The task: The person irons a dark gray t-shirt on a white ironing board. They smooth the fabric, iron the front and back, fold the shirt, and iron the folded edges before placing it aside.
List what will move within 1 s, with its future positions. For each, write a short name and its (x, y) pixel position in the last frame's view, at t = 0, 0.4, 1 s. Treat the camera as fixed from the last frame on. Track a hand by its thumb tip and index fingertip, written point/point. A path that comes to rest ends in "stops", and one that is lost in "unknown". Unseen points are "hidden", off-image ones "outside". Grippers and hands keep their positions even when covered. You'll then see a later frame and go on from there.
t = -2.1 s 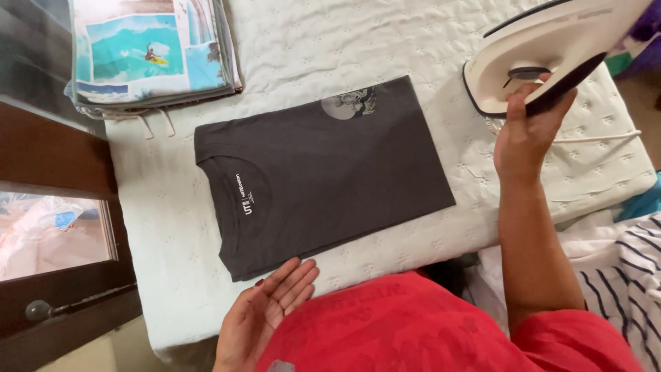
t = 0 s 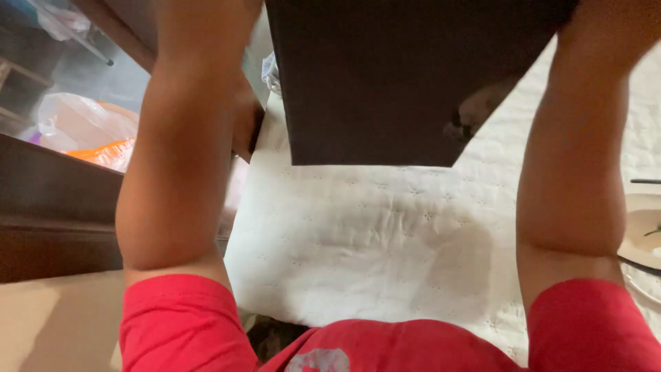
folded dark gray t-shirt: (398, 57) (368, 19) (356, 36)
right hand: (591, 8)/outside outside (356, 108)/(353, 73)

